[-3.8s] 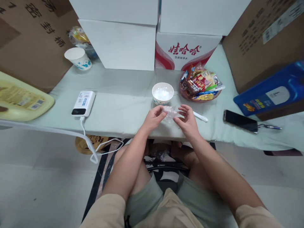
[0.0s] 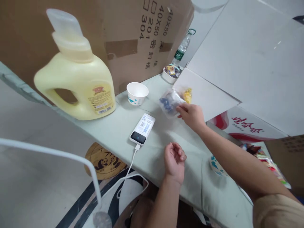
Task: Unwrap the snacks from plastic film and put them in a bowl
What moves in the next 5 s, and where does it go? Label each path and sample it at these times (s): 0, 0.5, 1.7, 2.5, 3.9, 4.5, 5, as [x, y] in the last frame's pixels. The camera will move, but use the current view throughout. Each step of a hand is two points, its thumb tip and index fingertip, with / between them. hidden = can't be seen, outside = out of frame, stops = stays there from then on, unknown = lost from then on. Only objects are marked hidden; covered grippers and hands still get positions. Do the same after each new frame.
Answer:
clear plastic tub: [172, 103] [224, 115] [154, 85] stops
brown snack packet: hidden [220, 150] hidden [227, 153] [260, 190] [241, 178] [243, 172]
yellow snack packet: [187, 96] [220, 133] stops
blue snack in plastic film: [168, 103] [208, 127] stops
white pen-shaped cutter: [247, 194] [247, 194] [247, 194] [247, 194] [247, 194] [256, 195] [252, 196]
clear plastic film sheet (second): hidden [220, 150] hidden [227, 153] [261, 189] [241, 177] [244, 172]
clear plastic film sheet (third): [186, 94] [221, 132] stops
left hand: [173, 143]/[177, 148] [191, 145]/[195, 152] [190, 148]/[193, 154] [216, 158]/[217, 149] [262, 198]/[232, 167] [238, 187]/[218, 161] [244, 180]/[218, 155]
right hand: [177, 108]/[177, 113] [244, 122]/[245, 127] [181, 119]/[175, 110] [255, 198]/[249, 203] [261, 197]/[249, 182] [269, 210]/[250, 204] [252, 200]/[239, 195]

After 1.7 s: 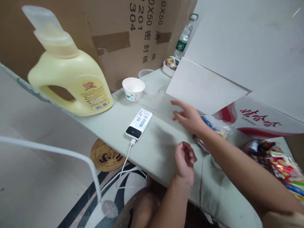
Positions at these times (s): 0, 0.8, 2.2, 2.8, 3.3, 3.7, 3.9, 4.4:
brown snack packet: hidden [230, 149] [269, 191] [244, 176] [248, 171] [261, 199] [272, 221] [263, 201]
white pen-shaped cutter: [255, 193] [255, 193] [255, 193] [260, 193] [252, 192] [277, 208] stops
clear plastic film sheet (second): hidden [229, 149] [268, 190] [243, 175] [246, 169] [260, 199] [271, 219] [264, 200]
left hand: [184, 143]/[188, 149] [217, 154]/[218, 144] [269, 199]/[235, 164] [241, 186]/[219, 157] [247, 179]/[217, 151] [260, 196]/[229, 161] [271, 212]/[230, 167] [237, 188]/[232, 179]
right hand: [176, 112]/[170, 103] [261, 199]/[254, 204] [270, 199]/[256, 181] [279, 213]/[256, 205] [258, 200]/[244, 194] [256, 212]/[256, 191] [267, 215]/[255, 203] [270, 204]/[268, 202]

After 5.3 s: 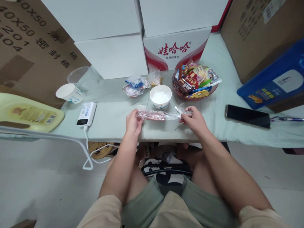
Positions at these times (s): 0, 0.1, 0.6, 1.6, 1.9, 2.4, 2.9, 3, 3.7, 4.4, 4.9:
brown snack packet: [155, 116] [157, 119] [160, 122] [185, 105] [205, 54] [194, 60] [196, 66] stops
clear plastic film sheet (second): [160, 116] [161, 118] [159, 123] [141, 117] [144, 116] [145, 116] [142, 127] [146, 127] [158, 121] [153, 120] [153, 121]
left hand: [140, 109]/[139, 111] [135, 112]/[132, 110] [149, 118]/[147, 121] [121, 107]/[119, 110] [122, 105]/[120, 108] [124, 103]/[124, 106] [125, 103]/[132, 107] [123, 102]/[131, 106] [132, 106]/[133, 112] [127, 108]/[129, 110] [128, 113]/[129, 117]
right hand: [179, 114]/[184, 112] [185, 111]/[190, 107] [169, 125]/[168, 123] [184, 110]/[187, 93] [201, 61]/[202, 49] [189, 61]/[190, 57] [159, 129]/[159, 127] [165, 120]/[166, 125] [186, 114]/[185, 112] [182, 116]/[190, 104] [183, 114]/[181, 113]

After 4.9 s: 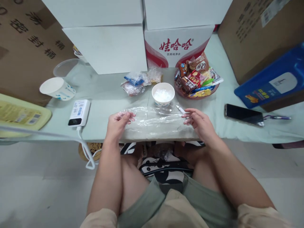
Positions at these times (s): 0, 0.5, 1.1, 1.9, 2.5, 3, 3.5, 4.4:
white pen-shaped cutter: [184, 113] [184, 113] [184, 113] [187, 114] [191, 116] stops
clear plastic film sheet (second): [157, 120] [159, 122] [157, 119] [156, 130] [153, 127] [153, 115] [158, 121] [159, 126]
right hand: [188, 113]/[185, 112] [188, 113]/[191, 107] [182, 116]/[191, 110] [185, 117]/[184, 113] [159, 128]/[162, 127] [163, 116]/[164, 111] [165, 116]/[163, 108] [173, 124]/[166, 127]

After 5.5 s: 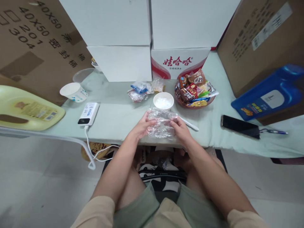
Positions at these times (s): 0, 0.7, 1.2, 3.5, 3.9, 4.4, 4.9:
yellow snack packet: [158, 85] [158, 85] [158, 85] [157, 88] [159, 68] [164, 113] [163, 111]
clear plastic film sheet (second): [161, 124] [162, 124] [162, 122] [163, 104] stops
clear plastic film sheet (third): [158, 84] [158, 84] [158, 84] [157, 86] [159, 67] [165, 113] [164, 112]
right hand: [169, 122]/[171, 122] [171, 121]/[170, 118] [169, 125]/[172, 120] [154, 85]/[160, 77] [160, 69]/[165, 63] [172, 120]/[173, 114] [165, 131]/[158, 126]

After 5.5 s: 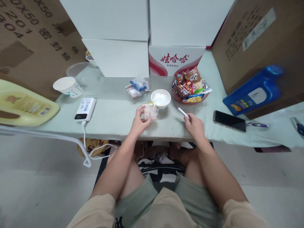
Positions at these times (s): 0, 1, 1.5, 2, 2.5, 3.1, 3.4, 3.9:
yellow snack packet: [150, 111] [149, 112] [164, 120] [162, 120] [161, 120] [160, 119] [158, 121] [170, 119]
white pen-shaped cutter: [185, 115] [178, 116] [186, 115] [186, 115] [186, 115] [186, 115] [186, 115] hidden
clear plastic film sheet (third): [151, 112] [148, 112] [164, 118] [163, 118] [161, 120] [155, 121] [153, 122] [153, 124]
left hand: [151, 120]/[145, 106] [146, 112]/[141, 103] [155, 122]/[153, 111] [146, 113]/[143, 110] [152, 116]/[151, 117] [144, 108]/[143, 111] [143, 107]/[142, 110] [139, 104]/[137, 107]
right hand: [183, 117]/[182, 117] [181, 120]/[181, 118] [172, 118]/[173, 119] [187, 111]/[191, 111] [181, 113]/[177, 109] [164, 126]/[161, 127] [165, 128]/[161, 124] [171, 123]/[170, 113]

